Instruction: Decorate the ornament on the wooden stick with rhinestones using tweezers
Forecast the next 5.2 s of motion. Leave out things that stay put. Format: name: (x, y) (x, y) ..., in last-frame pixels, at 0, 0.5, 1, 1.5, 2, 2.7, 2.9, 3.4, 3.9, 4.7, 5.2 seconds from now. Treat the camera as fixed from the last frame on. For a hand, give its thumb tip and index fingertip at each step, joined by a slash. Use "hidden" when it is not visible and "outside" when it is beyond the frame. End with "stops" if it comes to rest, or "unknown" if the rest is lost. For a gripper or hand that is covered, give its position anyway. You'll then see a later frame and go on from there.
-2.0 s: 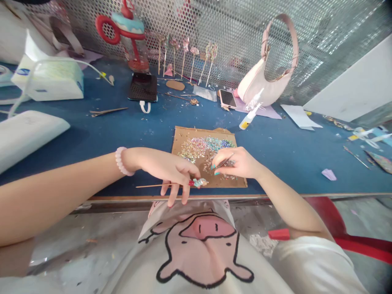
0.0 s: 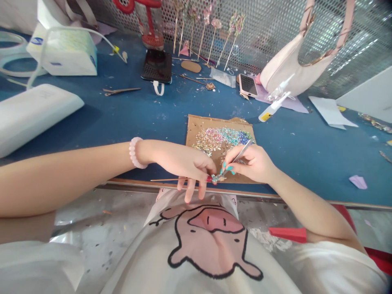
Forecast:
left hand: (204, 198)/(213, 188) (222, 184)/(207, 187) (220, 186)/(213, 190) (214, 189)/(210, 188) (209, 192)/(215, 193) (209, 185)/(216, 192) (207, 191)/(212, 193) (203, 197)/(210, 192) (206, 192)/(211, 193) (207, 191)/(210, 190) (209, 187)/(221, 193)

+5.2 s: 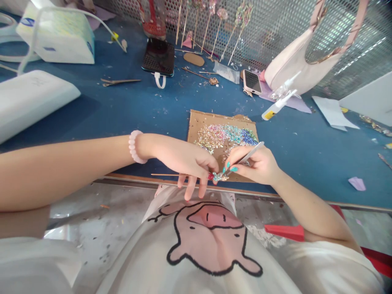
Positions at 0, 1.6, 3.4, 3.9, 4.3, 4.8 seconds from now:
metal tweezers: (243, 158) hidden hidden (307, 175) (291, 175) (285, 178)
left hand: (212, 185)/(223, 192) (210, 180)/(213, 188) stops

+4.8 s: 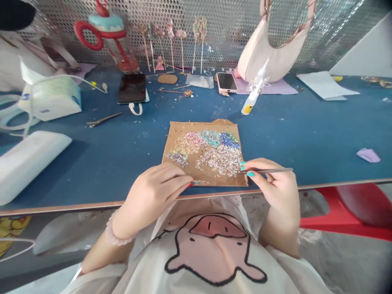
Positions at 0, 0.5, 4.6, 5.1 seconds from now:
wooden stick with jeweled ornament: (196, 183) (196, 178) (189, 173) (189, 173)
metal tweezers: (266, 171) (249, 165) (252, 168) (251, 169)
right hand: (246, 170)/(243, 169) (234, 168)/(237, 167) (235, 170)/(237, 170) (236, 171)/(237, 171)

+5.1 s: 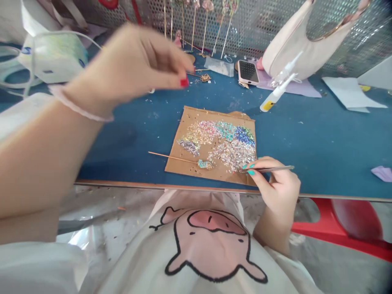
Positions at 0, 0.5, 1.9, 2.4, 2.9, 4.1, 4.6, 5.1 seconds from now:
metal tweezers: (267, 169) (253, 164) (242, 149) stops
left hand: (193, 79)/(193, 77) (196, 131)/(201, 127) (197, 139)/(206, 137) (197, 138)/(207, 135) (193, 136)/(207, 133) (195, 142)/(211, 135) (196, 143)/(210, 137) (197, 135)/(203, 134)
right hand: (249, 169)/(251, 169) (234, 168)/(232, 167) (226, 156)/(224, 157) stops

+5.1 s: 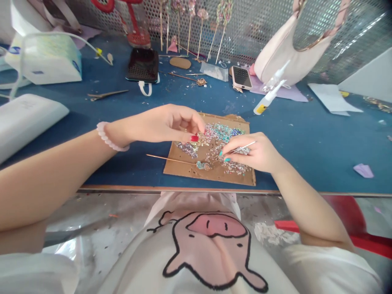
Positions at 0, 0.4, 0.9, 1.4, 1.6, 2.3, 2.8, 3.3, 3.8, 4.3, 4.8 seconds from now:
metal tweezers: (238, 149) (238, 148) (237, 148) (238, 147) (239, 148) (241, 147) (241, 147) (240, 147) (242, 132) (254, 114) (252, 116)
left hand: (196, 137)/(202, 136) (194, 140)/(200, 138) (199, 134)/(203, 145) (195, 163)/(184, 168) (191, 164)/(180, 168) (187, 120)/(214, 106) (193, 155)/(194, 160) (186, 161)/(179, 166) (183, 159)/(180, 162) (186, 170)/(187, 170) (182, 172)/(192, 178)
right hand: (223, 157)/(222, 158) (223, 157)/(221, 158) (223, 156)/(221, 157) (223, 155)/(222, 156) (223, 155)/(222, 156) (226, 155)/(222, 155) (225, 154)/(223, 155) (225, 155)/(223, 155) (231, 134)/(231, 136) (247, 108)/(243, 115) (244, 110)/(240, 117)

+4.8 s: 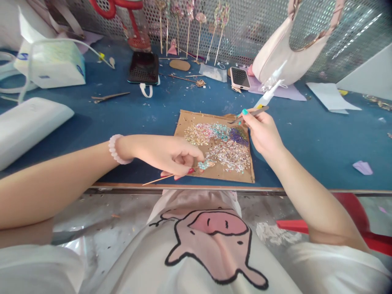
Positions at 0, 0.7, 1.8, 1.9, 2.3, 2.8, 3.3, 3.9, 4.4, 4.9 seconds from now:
wooden stick with jeweled ornament: (203, 165) (201, 170) stops
metal tweezers: (250, 115) (249, 139) (235, 153) (235, 153) (236, 153) (235, 154) (238, 152) (232, 158) (231, 159) (230, 160)
left hand: (182, 170)/(192, 175) (176, 172)/(183, 175) (177, 173)/(181, 172) (178, 173)/(181, 173) (177, 174)/(180, 172) (177, 175)/(179, 172) (178, 174)/(183, 174) (180, 175)/(186, 179) stops
right hand: (242, 110)/(239, 116) (238, 148)/(236, 148) (224, 163)/(224, 164) (224, 163)/(224, 164) (224, 163)/(224, 164) (224, 163)/(224, 165) (225, 164)/(225, 164) (218, 171)/(218, 170) (216, 171)/(214, 172) (216, 171)/(214, 173)

